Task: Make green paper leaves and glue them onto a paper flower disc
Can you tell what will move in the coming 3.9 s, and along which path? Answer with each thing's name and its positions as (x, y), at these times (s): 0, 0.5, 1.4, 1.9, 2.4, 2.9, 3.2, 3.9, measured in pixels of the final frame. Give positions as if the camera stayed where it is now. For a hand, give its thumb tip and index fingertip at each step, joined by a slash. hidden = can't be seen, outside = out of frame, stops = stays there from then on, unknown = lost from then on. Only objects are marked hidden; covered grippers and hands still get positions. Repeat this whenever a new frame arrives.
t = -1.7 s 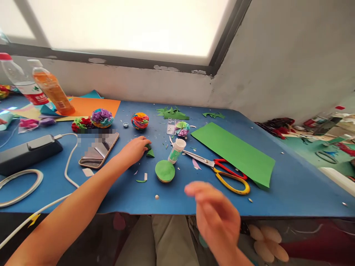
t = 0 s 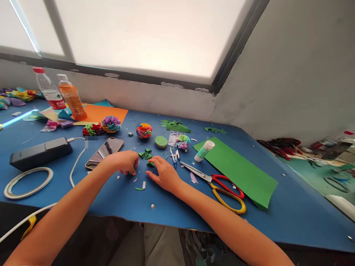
bunch of folded green paper leaves: (147, 157) (154, 157) (158, 157) (153, 162) (156, 162) (159, 159) (159, 158) (162, 162)
left hand: (139, 173)/(137, 168) (161, 157)/(159, 157) (160, 156)/(161, 158) (156, 164)/(152, 162) (154, 160)/(155, 162) (161, 160)/(160, 159) (159, 155)/(158, 155) (161, 167)/(165, 162)
right hand: (148, 171)/(147, 162) (159, 160)/(160, 156) (161, 156)/(160, 155) (161, 156)/(160, 157) (158, 162)/(158, 163) (159, 157)/(159, 159) (159, 158)/(160, 157) (159, 160)/(162, 159)

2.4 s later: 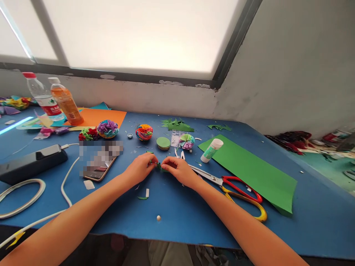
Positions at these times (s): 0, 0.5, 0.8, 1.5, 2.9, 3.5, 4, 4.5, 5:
bunch of folded green paper leaves: (159, 166) (162, 163) (162, 162) (166, 166) (163, 161) (163, 163) (161, 168) (162, 175) (163, 176)
left hand: (156, 164)/(157, 166) (164, 164)/(162, 162) (162, 158)/(161, 159) (165, 172)/(169, 165) (160, 161)/(164, 164) (164, 162)/(164, 163) (166, 170)/(161, 172) (165, 177)/(160, 177) (165, 170)/(159, 172)
right hand: (161, 166)/(161, 167) (162, 161)/(162, 163) (162, 162)/(163, 161) (162, 164)/(166, 163) (164, 160)/(165, 163) (164, 160)/(164, 164) (160, 164)/(162, 174) (163, 169)/(159, 169) (165, 168)/(162, 172)

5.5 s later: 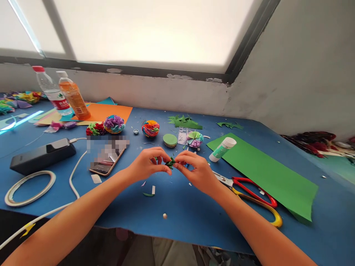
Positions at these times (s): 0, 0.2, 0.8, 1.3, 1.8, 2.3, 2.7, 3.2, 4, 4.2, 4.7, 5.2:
left hand: (174, 170)/(169, 164) (173, 167)/(168, 165) (166, 158)/(169, 159) (168, 159)/(167, 158) (164, 161)/(171, 157) (168, 165)/(168, 163) (168, 166)/(171, 164) (172, 161)/(171, 158) (171, 163)/(172, 160) (170, 162)/(172, 160) (170, 166)/(169, 165) (171, 163)/(164, 163)
right hand: (174, 163)/(173, 165) (174, 164)/(173, 167) (175, 161)/(175, 163) (175, 162)/(173, 163) (174, 162)/(174, 162) (175, 165)/(173, 165) (174, 167)/(174, 168) (174, 161)/(176, 162) (175, 163)/(174, 167) (175, 163)/(174, 167) (174, 163)/(171, 169) (175, 156)/(172, 156)

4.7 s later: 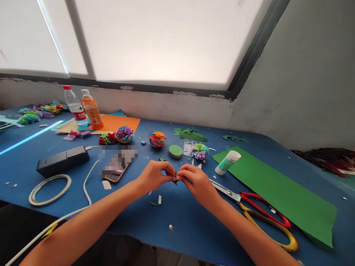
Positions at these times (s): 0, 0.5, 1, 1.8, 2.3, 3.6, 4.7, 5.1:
left hand: (175, 176)/(175, 176) (177, 174)/(170, 174) (172, 163)/(171, 162) (173, 173)/(176, 178) (174, 177)/(175, 183) (170, 179)/(174, 174) (177, 170)/(178, 168) (177, 168)/(176, 168)
right hand: (179, 174)/(177, 180) (181, 167)/(177, 166) (181, 170)/(179, 164) (177, 174)/(178, 177) (176, 174)/(176, 176) (180, 168)/(178, 168) (181, 168)/(179, 167) (178, 168)/(175, 167)

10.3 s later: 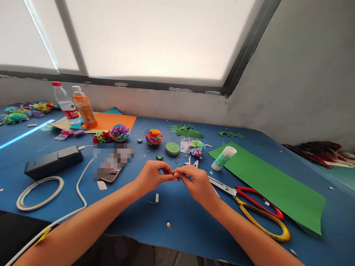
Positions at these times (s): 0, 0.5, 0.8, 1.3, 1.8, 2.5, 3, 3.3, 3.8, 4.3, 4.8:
bunch of folded green paper leaves: (174, 174) (176, 184) (176, 177) (178, 173) (177, 177) (176, 167) (176, 166) (176, 167) (176, 174) (177, 175) (178, 181)
left hand: (177, 175)/(172, 176) (178, 181)/(174, 184) (176, 171)/(171, 174) (176, 168)/(175, 168) (178, 179)/(176, 176) (176, 171)/(179, 166) (172, 166)/(177, 160) (170, 168)/(176, 162) (178, 171)/(175, 168) (175, 163)/(171, 163) (179, 177)/(177, 180)
right hand: (178, 171)/(172, 174) (178, 175)/(171, 173) (180, 172)/(176, 174) (183, 170)/(178, 172) (176, 173)/(176, 175) (175, 167)/(176, 167) (179, 166)/(178, 167) (180, 165)/(178, 167) (180, 170)/(175, 172) (185, 172)/(177, 175) (180, 172)/(173, 174)

